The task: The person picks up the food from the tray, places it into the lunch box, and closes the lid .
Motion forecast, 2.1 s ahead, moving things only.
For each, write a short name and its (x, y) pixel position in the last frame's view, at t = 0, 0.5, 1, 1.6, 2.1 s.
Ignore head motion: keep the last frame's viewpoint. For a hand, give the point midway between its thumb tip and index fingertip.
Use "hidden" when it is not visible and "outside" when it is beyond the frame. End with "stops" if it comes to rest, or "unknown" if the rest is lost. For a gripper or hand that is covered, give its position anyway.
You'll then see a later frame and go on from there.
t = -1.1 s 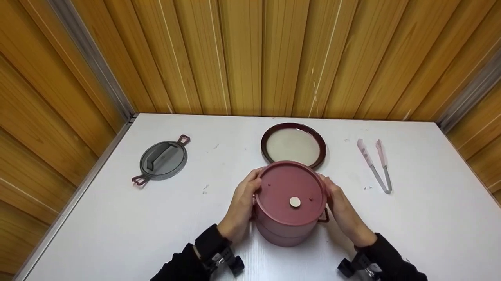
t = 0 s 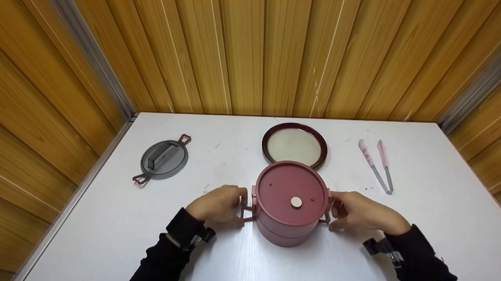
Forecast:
left hand: (246, 220) (248, 219) (254, 215) (259, 216) (214, 165)
right hand: (332, 224) (327, 219) (323, 218) (325, 218) (322, 207)

